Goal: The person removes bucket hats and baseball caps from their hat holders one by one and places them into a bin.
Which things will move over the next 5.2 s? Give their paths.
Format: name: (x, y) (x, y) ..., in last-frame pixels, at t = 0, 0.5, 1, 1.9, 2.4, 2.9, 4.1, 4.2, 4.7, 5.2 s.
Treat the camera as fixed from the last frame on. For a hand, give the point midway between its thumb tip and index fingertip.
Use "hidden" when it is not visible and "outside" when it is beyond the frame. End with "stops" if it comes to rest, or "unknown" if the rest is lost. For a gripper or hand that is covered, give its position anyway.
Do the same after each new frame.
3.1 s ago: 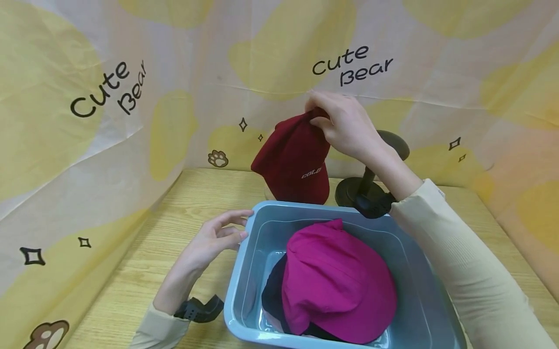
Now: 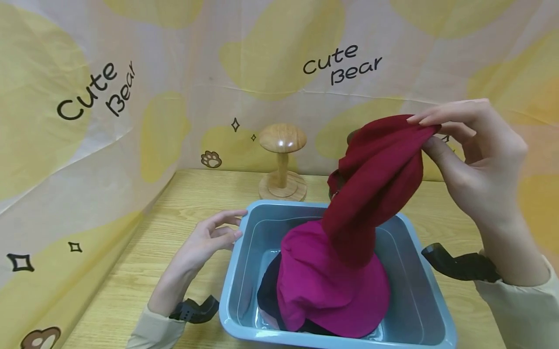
dark red baseball cap: (375, 184) (395, 205) (402, 230) (381, 258) (354, 270) (342, 275) (327, 274) (328, 274) (322, 278) hidden
right hand: (424, 130) (445, 154) (442, 183) (412, 223) (364, 234) (328, 245) (314, 262) (317, 265) (309, 276) unknown

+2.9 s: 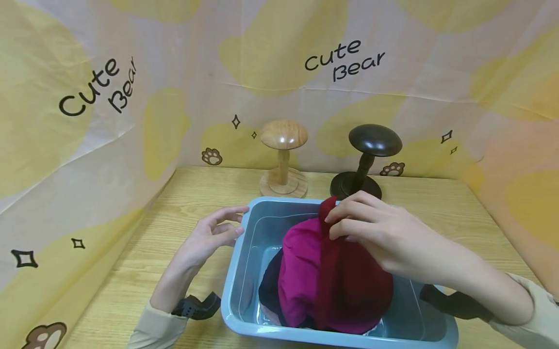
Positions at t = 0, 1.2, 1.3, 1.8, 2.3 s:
dark red baseball cap: (353, 269) (335, 269) (336, 269) (329, 272) hidden
right hand: (337, 239) (322, 257) (325, 259) (316, 271) unknown

